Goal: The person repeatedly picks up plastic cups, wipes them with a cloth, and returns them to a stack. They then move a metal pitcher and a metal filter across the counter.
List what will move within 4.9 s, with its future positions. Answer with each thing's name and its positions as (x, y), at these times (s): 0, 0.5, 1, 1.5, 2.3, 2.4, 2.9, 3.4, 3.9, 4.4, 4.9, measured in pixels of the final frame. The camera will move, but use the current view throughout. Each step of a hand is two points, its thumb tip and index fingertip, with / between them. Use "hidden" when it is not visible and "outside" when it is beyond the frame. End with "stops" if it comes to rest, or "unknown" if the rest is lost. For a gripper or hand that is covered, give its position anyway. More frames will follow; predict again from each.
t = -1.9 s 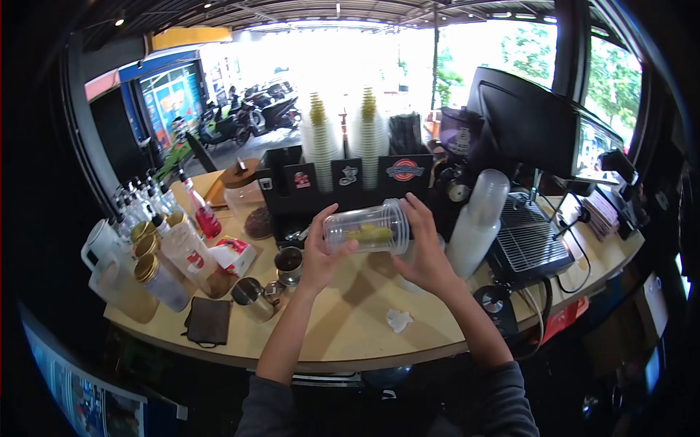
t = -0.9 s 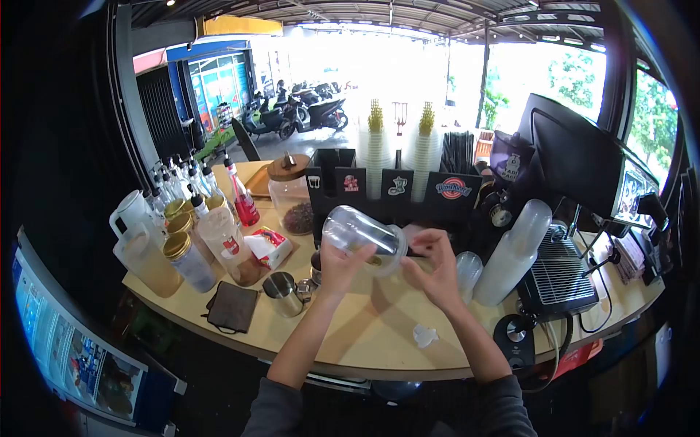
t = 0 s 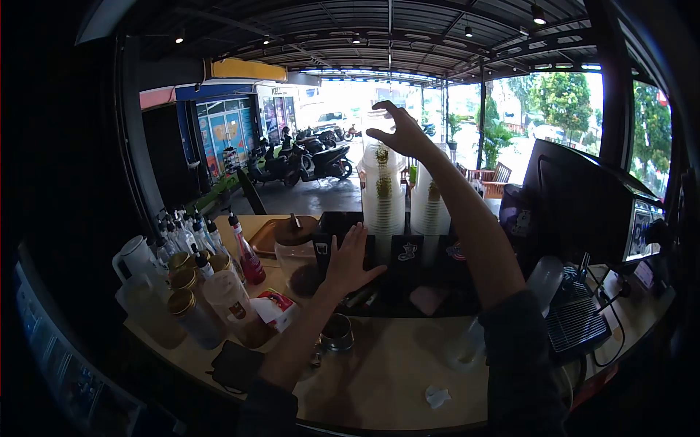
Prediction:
clear plastic cups with yellow print: (382, 140) (381, 161) (383, 171) stops
clear plastic cups with yellow print: (470, 340) (470, 340) (470, 340) (472, 339) (473, 333) (473, 334) (469, 334) (477, 316) (437, 323) (403, 346) (401, 346)
clear plastic cups with yellow print: hidden hidden hidden hidden hidden hidden hidden (456, 351) (474, 354) stops
left hand: (384, 265)/(362, 223) (386, 273)/(364, 224) (397, 275)/(384, 235) (453, 372)/(453, 326) (455, 369)/(456, 334) (455, 368)/(455, 333) (454, 368)/(456, 335) (459, 363)/(454, 324) (420, 331)/(406, 293) (391, 360)/(377, 318) (388, 358)/(374, 318)
right hand: (365, 131)/(373, 103) (370, 150)/(378, 131) (378, 177)/(396, 136) (488, 334)/(510, 306) (451, 362)/(479, 329) (452, 361)/(479, 331) (449, 361)/(478, 329) (464, 343)/(493, 303) (461, 332)/(483, 300) (440, 333)/(426, 326) (439, 334)/(426, 328)

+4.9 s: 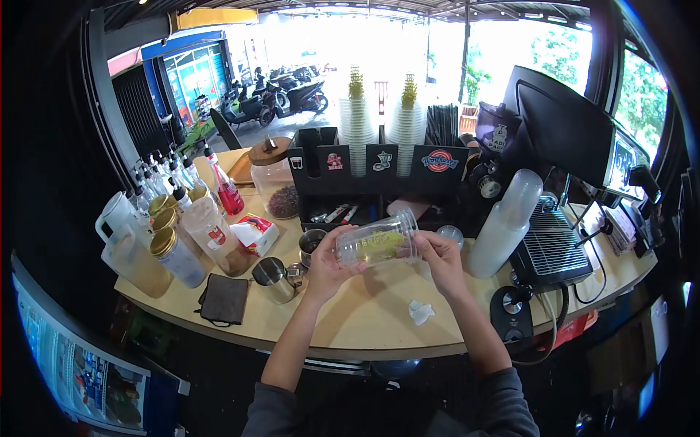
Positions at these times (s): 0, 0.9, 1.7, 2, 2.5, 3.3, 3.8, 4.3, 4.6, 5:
clear plastic cups with yellow print: (377, 243) (393, 238) (392, 239) (391, 240) (392, 240) (386, 224) (408, 167) (407, 52) (406, 75) (405, 83)
left hand: (367, 264)/(351, 223) (379, 254)/(367, 219) (376, 245)/(369, 224) (373, 244)/(370, 228) (374, 245)/(369, 226) (383, 223)/(377, 211) (426, 193)/(399, 136) (401, 125)/(381, 88) (402, 129)/(385, 97) (405, 141)/(387, 108)
right hand: (417, 235)/(403, 230) (429, 236)/(417, 232) (430, 237)/(417, 233) (428, 242)/(417, 237) (428, 239)/(417, 235) (414, 251)/(407, 239) (401, 184)/(426, 132) (393, 39)/(409, 16) (395, 63)/(404, 46) (396, 77)/(419, 37)

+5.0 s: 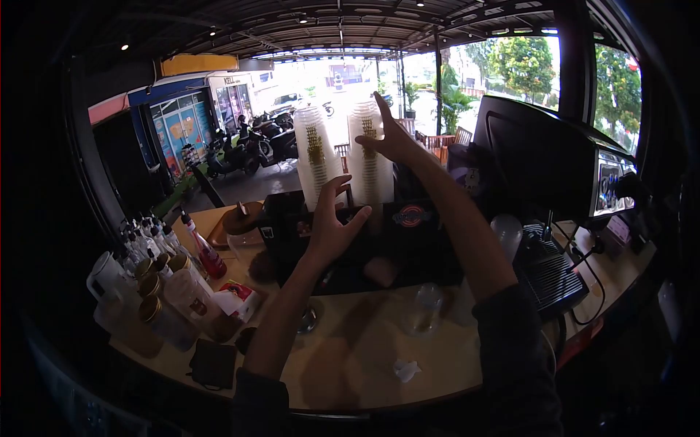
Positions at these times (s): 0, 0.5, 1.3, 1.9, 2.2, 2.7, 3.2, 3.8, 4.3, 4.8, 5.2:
clear plastic cups with yellow print: (425, 307) (425, 307) (433, 302) (429, 309) (424, 306) (405, 248) (352, 221) (292, 96) (311, 127) (312, 135) (312, 135)
clear plastic cups with yellow print: hidden hidden (417, 315) (411, 324) (403, 325) (386, 318) (367, 331) (366, 323) (365, 318) (364, 322) (367, 291)
left hand: (367, 207)/(346, 173) (406, 310)/(402, 279) (412, 320)/(403, 295) (413, 339)/(406, 302) (407, 343)/(399, 305) (391, 339)/(372, 305) (356, 250)/(311, 209) (310, 98)/(278, 82) (321, 128)/(296, 110) (345, 229)/(335, 205) (369, 315)/(348, 276)
right hand: (353, 137)/(374, 86) (426, 297)/(440, 254) (413, 330)/(430, 298) (412, 343)/(421, 306) (408, 338)/(418, 305) (392, 288)/(419, 243) (352, 266)/(380, 209) (350, 316)/(339, 271) (359, 326)/(347, 287) (373, 334)/(359, 295) (361, 286)/(380, 260)

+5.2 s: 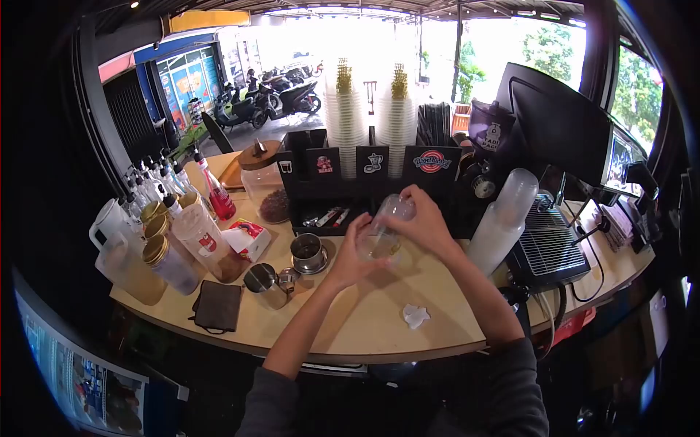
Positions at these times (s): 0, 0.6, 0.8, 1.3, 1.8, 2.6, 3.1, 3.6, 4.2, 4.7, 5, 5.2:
clear plastic cups with yellow print: (386, 227) (404, 175) (430, 61) (399, 55) (398, 73) stops
bunch of plain translucent cups: (516, 197) (516, 197) (516, 197) hidden hidden (514, 198) (491, 212) (505, 191) (375, 187) (276, 116) (296, 135) (296, 143)
bunch of plain translucent cups: hidden hidden hidden hidden hidden hidden hidden (476, 248) (492, 214) stops
tall stack of plain translucent cups: (491, 245) (491, 245) (491, 245) hidden hidden (496, 258) (477, 275) (471, 274) (463, 259) stops
left hand: (387, 252)/(368, 212) (371, 186)/(378, 164) (369, 128)/(354, 108) (383, 90)/(367, 61) (395, 111)/(382, 80) (509, 243)/(493, 205) (486, 260)/(478, 217) (484, 262)/(474, 217) (399, 215)/(369, 161) (273, 168)/(242, 136) (275, 174)/(252, 143) unknown
right hand: (382, 220)/(401, 197) (399, 155)/(414, 127) (421, 54)/(455, 22) (391, 47)/(388, 27) (391, 62)/(405, 27) (507, 241)/(540, 202) (477, 251)/(499, 203) (483, 232)/(502, 191) (384, 233)/(394, 140) (276, 123)/(271, 87) (290, 141)/(290, 116) (294, 154)/(296, 136)

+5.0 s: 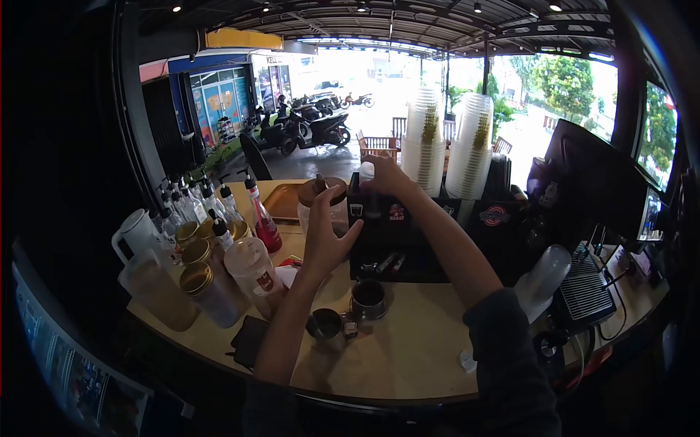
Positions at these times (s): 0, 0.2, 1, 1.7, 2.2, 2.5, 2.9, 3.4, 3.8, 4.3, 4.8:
bunch of plain translucent cups: (370, 178) (366, 185) (379, 196) (379, 196) (379, 196) (379, 196) (379, 196) hidden hidden hidden hidden
bunch of plain translucent cups: (549, 271) (549, 271) (549, 271) (539, 274) (541, 274) (560, 248) (549, 252) (442, 251) (372, 159) (363, 182) (369, 190)
bunch of plain translucent cups: hidden hidden hidden hidden hidden (531, 299) (537, 290) (546, 275) stops
tall stack of plain translucent cups: (527, 303) (527, 303) (527, 303) (525, 325) (524, 325) (526, 320) (529, 308) stops
right hand: (361, 183)/(362, 156) (363, 197)/(363, 178) (529, 257)/(539, 250) (527, 310)/(545, 270) (529, 307)/(546, 274) (544, 283)/(566, 243) (537, 284)/(567, 230) (440, 280)/(451, 233) (361, 157)/(368, 122) (353, 187)/(359, 167) (369, 195)/(370, 190)

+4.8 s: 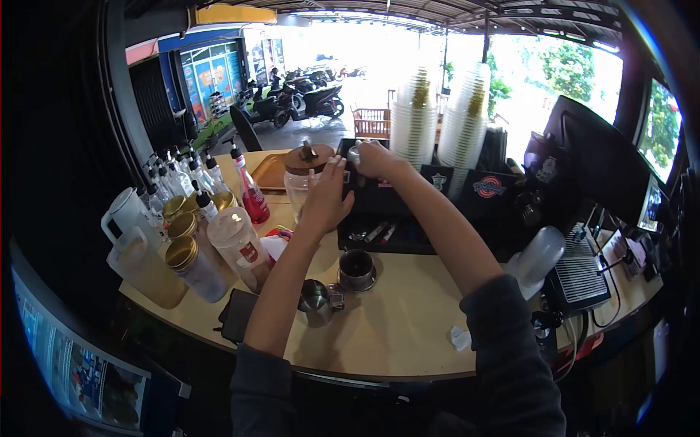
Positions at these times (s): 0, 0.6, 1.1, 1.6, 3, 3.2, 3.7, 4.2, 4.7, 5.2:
bunch of plain translucent cups: (541, 252) (541, 252) (533, 257) (543, 251) (392, 236) (370, 167) (357, 139) (355, 150) (364, 154) (364, 154)
tall stack of plain translucent cups: (522, 280) (522, 280) (514, 304) (515, 304) (532, 270) (532, 270) (532, 270) (532, 270) (532, 270) (528, 278)
left hand: (349, 190)/(344, 157) (508, 283)/(499, 236) (528, 296)/(521, 253) (528, 297)/(521, 253) (401, 249)/(376, 204) (370, 208)/(335, 161) (354, 190)/(341, 159) (353, 193)/(342, 155) (445, 245)/(434, 227) (528, 304)/(516, 258)
right hand: (356, 161)/(359, 156) (544, 271)/(558, 264) (518, 290)/(550, 247) (528, 280)/(550, 243) (386, 263)/(393, 208) (370, 181)/(377, 134) (346, 146)/(347, 117) (348, 161)/(352, 139) (445, 235)/(448, 230) (531, 297)/(559, 254)

